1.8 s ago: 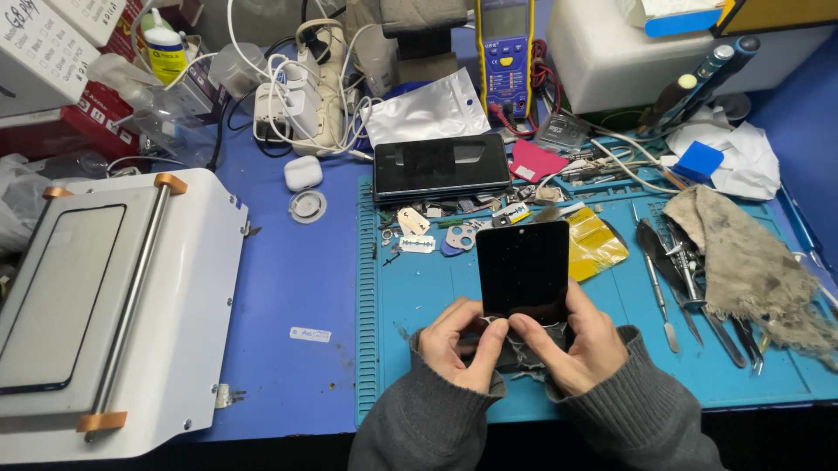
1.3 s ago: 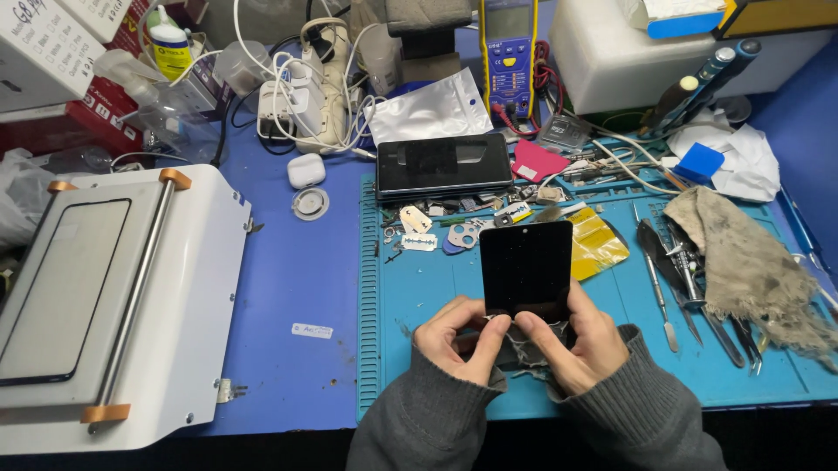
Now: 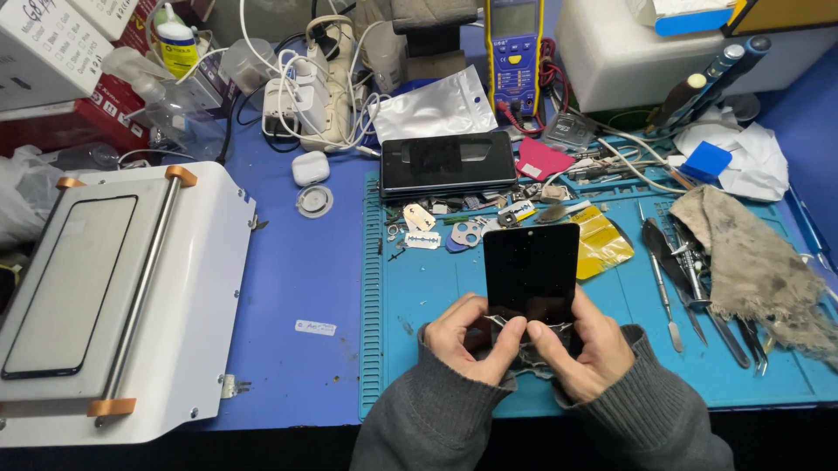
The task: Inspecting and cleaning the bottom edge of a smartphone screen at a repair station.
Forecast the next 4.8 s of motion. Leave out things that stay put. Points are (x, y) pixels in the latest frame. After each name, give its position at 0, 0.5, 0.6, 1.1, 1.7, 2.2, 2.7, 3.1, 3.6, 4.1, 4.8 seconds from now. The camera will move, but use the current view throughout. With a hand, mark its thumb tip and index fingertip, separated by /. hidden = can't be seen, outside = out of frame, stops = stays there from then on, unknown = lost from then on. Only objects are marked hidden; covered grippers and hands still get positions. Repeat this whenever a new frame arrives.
left hand: (520, 317)/(507, 327) (527, 321)/(517, 309) (519, 314)/(510, 321) (518, 319)/(510, 320) (521, 324)/(513, 319) (527, 324)/(502, 333) (523, 328)/(517, 324) (524, 321)/(512, 324) (527, 336)/(517, 310) (512, 316)/(507, 327) (503, 312)/(503, 317)
right hand: (536, 326)/(534, 277) (539, 322)/(536, 279) (537, 323)/(535, 270) (540, 319)/(534, 293) (542, 319)/(538, 298) (539, 336)/(532, 287) (540, 322)/(536, 287) (540, 329)/(534, 285) (536, 325)/(537, 294) (547, 318)/(533, 288) (522, 312)/(532, 265)

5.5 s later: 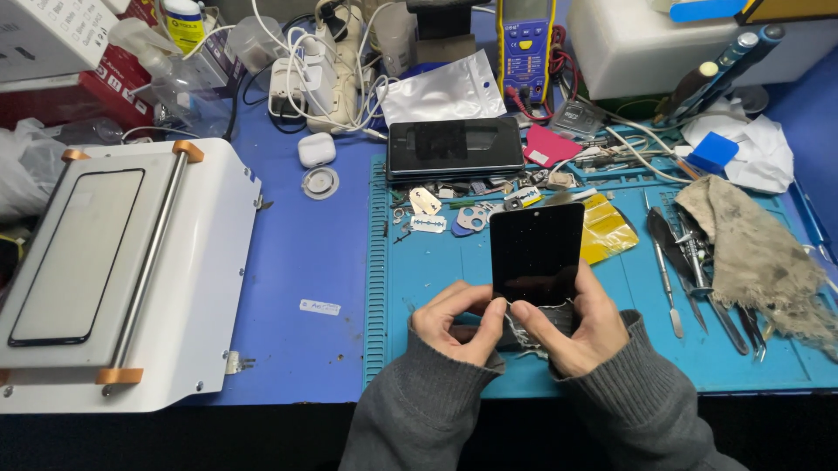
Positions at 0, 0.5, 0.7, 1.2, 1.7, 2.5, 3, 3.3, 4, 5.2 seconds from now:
right hand: (519, 306)/(532, 261) (515, 310)/(530, 263) (516, 308)/(531, 260) (513, 304)/(535, 258) (512, 297)/(539, 241) (513, 300)/(534, 256) (511, 308)/(538, 260) (512, 305)/(535, 253) (515, 308)/(535, 266) (510, 308)/(539, 256)

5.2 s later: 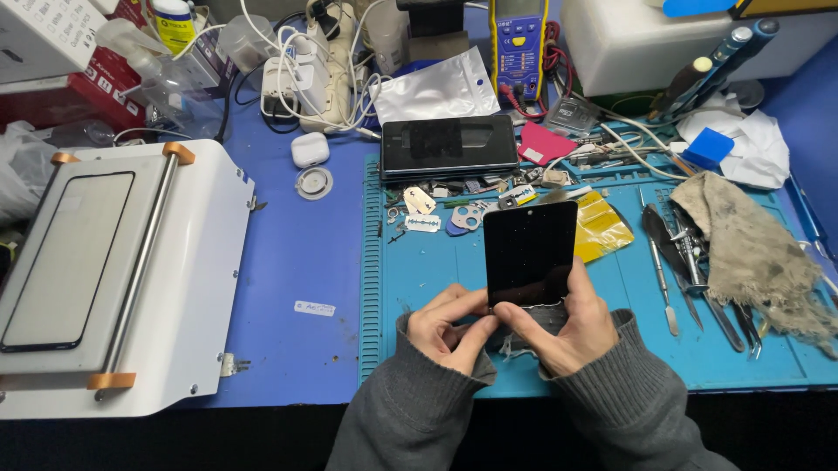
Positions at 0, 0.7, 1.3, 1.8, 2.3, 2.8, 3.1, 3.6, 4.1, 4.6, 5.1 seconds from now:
right hand: (506, 308)/(534, 255) (510, 310)/(523, 260) (508, 312)/(524, 267) (512, 308)/(524, 257) (511, 307)/(525, 261) (509, 312)/(524, 258) (509, 311)/(526, 262) (516, 305)/(528, 260) (517, 312)/(524, 253) (515, 310)/(524, 256) (523, 304)/(527, 259)

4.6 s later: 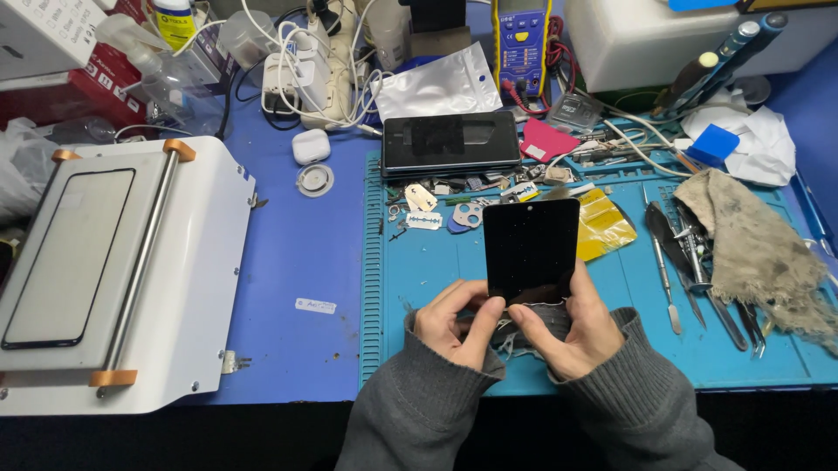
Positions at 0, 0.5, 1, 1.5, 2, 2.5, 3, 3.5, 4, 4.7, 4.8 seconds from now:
left hand: (494, 299)/(505, 289) (503, 304)/(507, 285) (513, 309)/(503, 320) (514, 309)/(506, 310) (522, 305)/(515, 303) (522, 315)/(524, 293) (509, 312)/(505, 299) (525, 303)/(515, 304) (522, 306)/(519, 289) (529, 310)/(523, 285) (531, 310)/(525, 285)
right hand: (517, 308)/(526, 253) (525, 302)/(530, 256) (526, 302)/(529, 268) (534, 312)/(535, 251) (535, 312)/(529, 262) (537, 307)/(537, 261) (533, 305)/(531, 272) (536, 315)/(528, 259) (540, 307)/(536, 256) (550, 303)/(539, 284) (552, 304)/(538, 271)

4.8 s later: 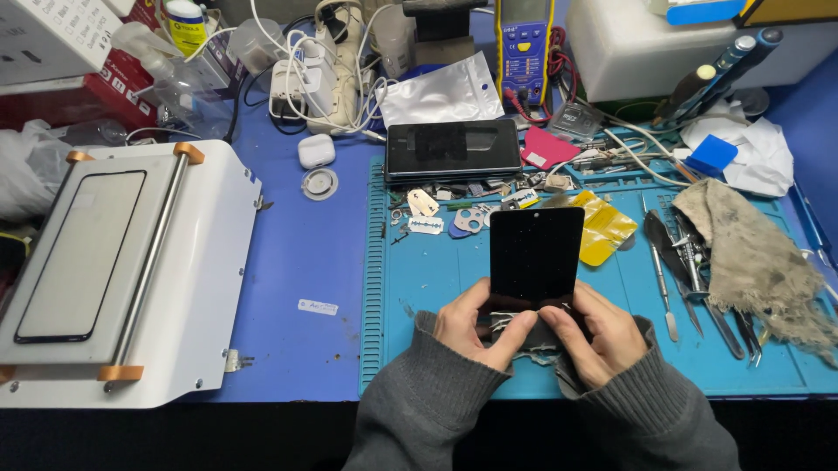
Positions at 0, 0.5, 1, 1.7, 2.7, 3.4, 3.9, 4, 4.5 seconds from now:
left hand: (530, 315)/(525, 289) (531, 318)/(522, 292) (539, 311)/(529, 285) (540, 312)/(530, 292) (541, 309)/(530, 283) (538, 311)/(527, 283) (546, 317)/(528, 288) (547, 317)/(528, 288) (554, 320)/(529, 295)
right hand: (552, 309)/(538, 276) (557, 307)/(557, 310) (557, 311)/(554, 310) (554, 318)/(552, 308) (557, 310)/(559, 317) (564, 307)/(565, 313) (572, 309)/(568, 316) stops

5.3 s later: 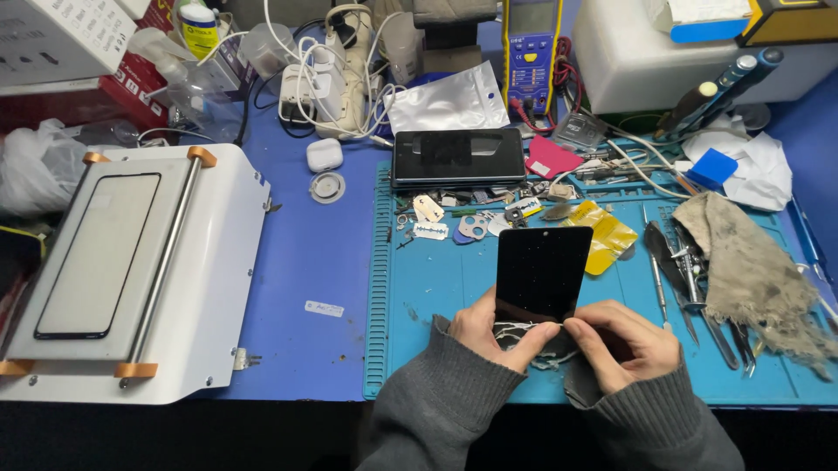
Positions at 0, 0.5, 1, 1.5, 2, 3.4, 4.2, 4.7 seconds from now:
left hand: (551, 326)/(534, 305) (552, 325)/(536, 302) (552, 320)/(536, 305) (548, 323)/(535, 305) (547, 324)/(534, 304) (553, 326)/(534, 291) stops

